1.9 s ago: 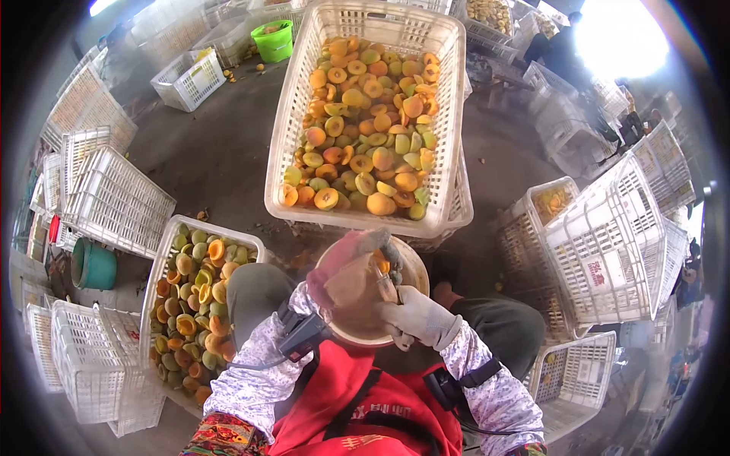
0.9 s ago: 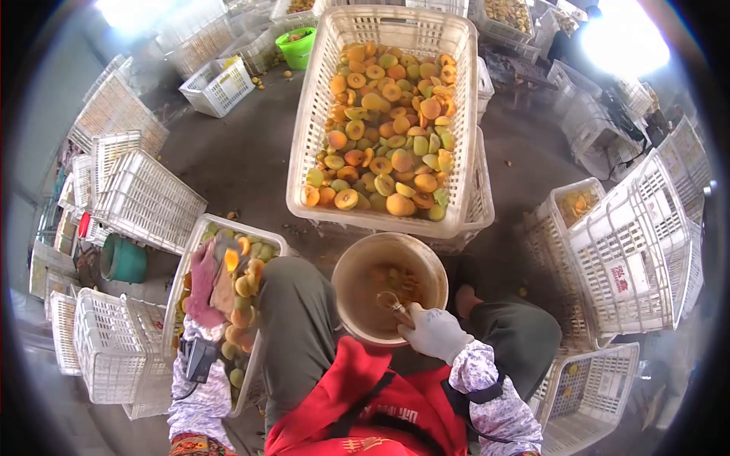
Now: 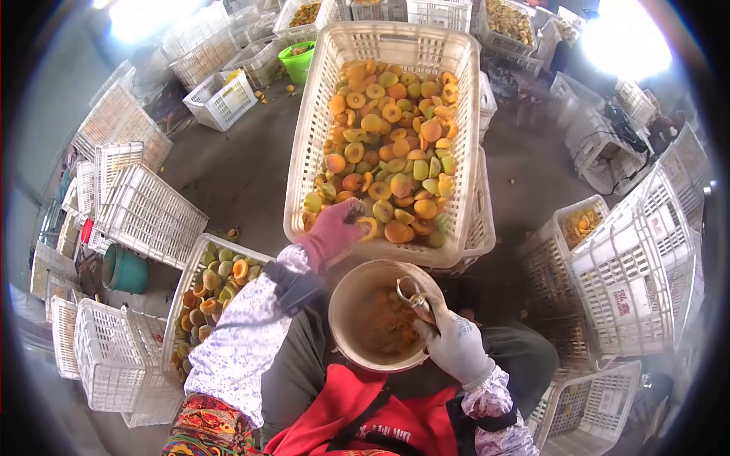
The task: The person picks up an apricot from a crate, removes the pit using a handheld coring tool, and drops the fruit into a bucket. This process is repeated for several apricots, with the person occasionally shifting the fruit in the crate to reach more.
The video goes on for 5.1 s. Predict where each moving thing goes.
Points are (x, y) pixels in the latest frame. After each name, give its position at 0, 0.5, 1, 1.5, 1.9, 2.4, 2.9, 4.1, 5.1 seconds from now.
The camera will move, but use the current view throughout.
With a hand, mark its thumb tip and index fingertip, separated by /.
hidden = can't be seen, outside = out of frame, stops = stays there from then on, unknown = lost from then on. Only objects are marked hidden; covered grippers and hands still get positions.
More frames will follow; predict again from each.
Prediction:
metal loop coring tool with wooden handle: (417, 303) (392, 294) (407, 298) (398, 306) (395, 306) (403, 316) (381, 313) (393, 324) (439, 319)
apricot half: (366, 228) (373, 278) (379, 280) (377, 283) (373, 289) (380, 303) (369, 287) (392, 296) hidden
left hand: (370, 229)/(369, 208) (363, 261)/(385, 248) (367, 261)/(391, 255) (368, 257)/(393, 260) (362, 250)/(391, 260) (353, 286)/(400, 276) (365, 258)/(379, 271) (392, 260)/(406, 291) (409, 235)/(388, 223)
right hand: (420, 321)/(427, 302) (392, 310)/(401, 287) (405, 314)/(416, 304) (397, 322)/(406, 306) (400, 320)/(407, 306) (414, 335)/(415, 317) (377, 331)/(390, 315) (383, 344)/(385, 352) (434, 343)/(445, 325)

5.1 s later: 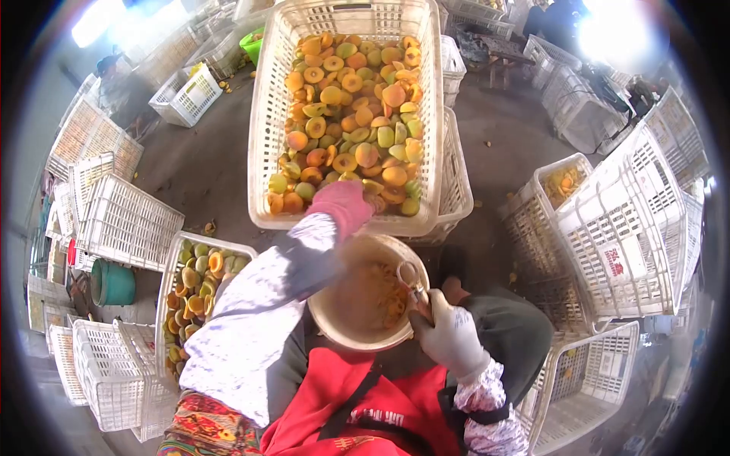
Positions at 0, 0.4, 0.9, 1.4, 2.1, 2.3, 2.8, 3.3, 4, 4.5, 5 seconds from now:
metal loop coring tool with wooden handle: (417, 292) (429, 288) (367, 276) (361, 276) (352, 294) (350, 299) (388, 313) (384, 301) (393, 296) (361, 267) (360, 268)
apricot half: (373, 203) (358, 194) (348, 251) (343, 257) (349, 262) (352, 267) (262, 245) hidden hidden hidden hidden
apricot half: (277, 182) (277, 182) (277, 182) (277, 182) (277, 182) (277, 182) (277, 182) (277, 182) (287, 184) (340, 239) (340, 246)
left hand: (377, 205)/(355, 195) (365, 187)/(361, 184) (324, 243)/(349, 225) (325, 241)/(350, 239) (324, 247)/(345, 243) (329, 264)/(342, 242) (234, 229)/(252, 220) (260, 224)/(269, 200) (277, 198)/(290, 179) (325, 244)/(339, 215) (339, 253)/(339, 225)
right hand: (414, 317)/(424, 298) (426, 308)/(435, 297) (368, 296)/(382, 281) (363, 298)/(373, 283) (347, 318)/(351, 312) (350, 324)/(354, 324) (385, 326)/(394, 319) (386, 320)/(399, 309) (393, 316)/(402, 305) (359, 290)/(372, 277) (359, 292)/(372, 273)

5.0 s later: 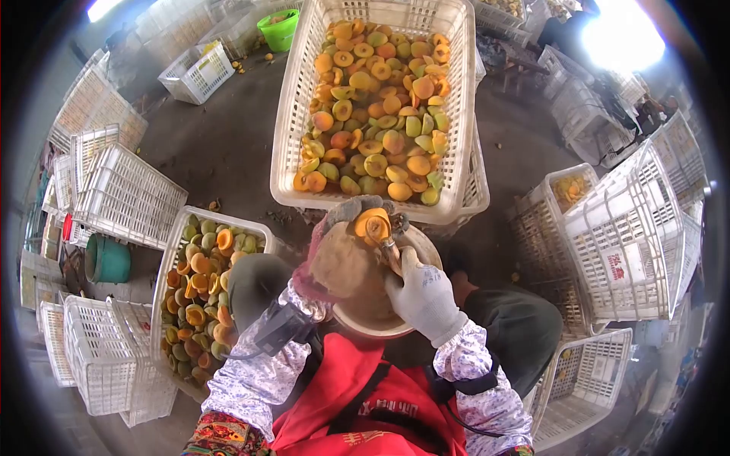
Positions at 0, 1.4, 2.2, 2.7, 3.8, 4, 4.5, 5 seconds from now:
metal loop coring tool with wooden handle: (390, 250) (396, 296) (402, 293) (393, 247) (384, 278) (383, 278) (386, 283) (398, 290)
apricot half: (373, 226) (328, 225) hidden hidden hidden hidden hidden hidden
apricot half: (315, 181) hidden hidden (344, 201) (370, 253) (371, 253) (376, 254) (383, 264)
left hand: (375, 232)/(374, 204) (297, 240)/(330, 205) (330, 183)/(316, 168) (323, 209)/(341, 197) (360, 218)/(382, 240) (360, 222)/(379, 238) (358, 228)/(380, 242) (378, 244)/(384, 254)
right hand: (388, 274)/(402, 256) (392, 315)/(399, 325) (403, 309)/(417, 305) (387, 273)/(404, 264) (384, 313)/(385, 301) (381, 299)/(385, 291) (377, 302)/(375, 293) (395, 314)/(397, 320)

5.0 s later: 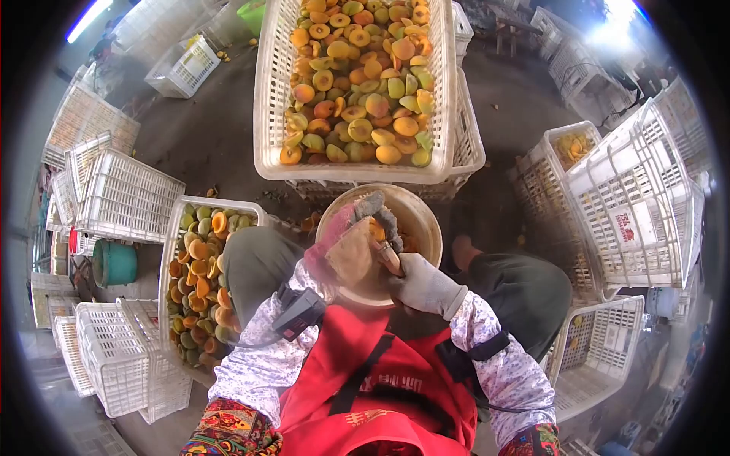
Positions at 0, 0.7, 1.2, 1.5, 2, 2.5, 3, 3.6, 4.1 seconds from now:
metal loop coring tool with wooden handle: (387, 255) (397, 253) (393, 259) (391, 259) (400, 249) (387, 257) (388, 256) (412, 248) (445, 225)
apricot half: (375, 230) (384, 223) (383, 234) (385, 232) (385, 221) (383, 235) (353, 205) hidden hidden
left hand: (366, 210)/(375, 220) (382, 199)/(394, 218) (374, 197)/(387, 221) (386, 193)/(399, 218) (365, 195)/(384, 212) (376, 194)/(386, 224) (315, 184)/(328, 191) (210, 224)/(201, 213) (359, 130)/(352, 106)
right hand: (385, 281)/(388, 287) (387, 276)/(389, 283) (393, 289)/(392, 292) (386, 288)/(387, 295) (383, 274)/(397, 285) (384, 288)/(387, 298) (381, 283)/(387, 291) (415, 269)/(427, 260) (444, 243)/(451, 221)

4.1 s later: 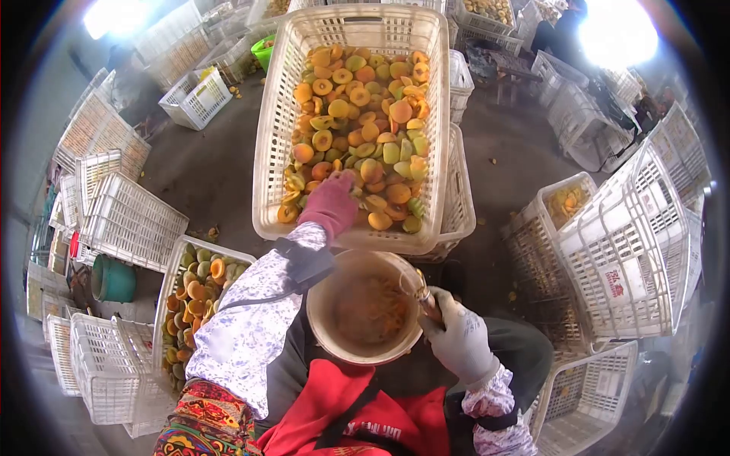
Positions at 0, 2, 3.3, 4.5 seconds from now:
metal loop coring tool with wooden handle: (424, 299) (394, 321) (386, 266) (367, 291)
apricot half: hidden hidden (355, 225) (356, 266)
left hand: (352, 196)/(347, 171) (179, 288)/(196, 275) (336, 219)/(356, 208) (337, 237)/(356, 256)
right hand: (422, 316)/(430, 296) (394, 333)/(408, 326) (385, 290)/(394, 265) (364, 317)/(365, 306)

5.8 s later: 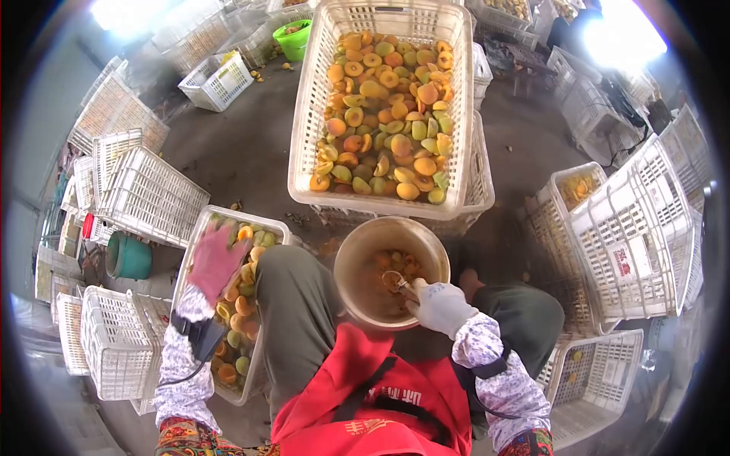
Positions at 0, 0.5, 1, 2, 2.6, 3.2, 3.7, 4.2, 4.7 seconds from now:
metal loop coring tool with wooden handle: (405, 290) (415, 263) (408, 248) (415, 254) (401, 257) (407, 266) (402, 263) (409, 295) (411, 281)
apricot half: hidden hidden (394, 225) (397, 228) (392, 238) (405, 241) (399, 239) hidden hidden
left hand: (240, 241)/(232, 227) (325, 173)/(323, 170) (375, 225)/(390, 210) (370, 222)/(399, 222) (377, 216)/(395, 227) (387, 230)/(397, 237) (363, 213)/(384, 221) (234, 245)/(227, 233) (389, 169)/(375, 163)
right hand: (409, 302)/(423, 292) (420, 278)/(432, 272) (403, 266)/(411, 247) (410, 265)/(423, 238) (401, 278)/(405, 260) (395, 286)/(398, 293) (395, 284)/(396, 291) (407, 305)/(421, 297) (411, 295)/(425, 289)

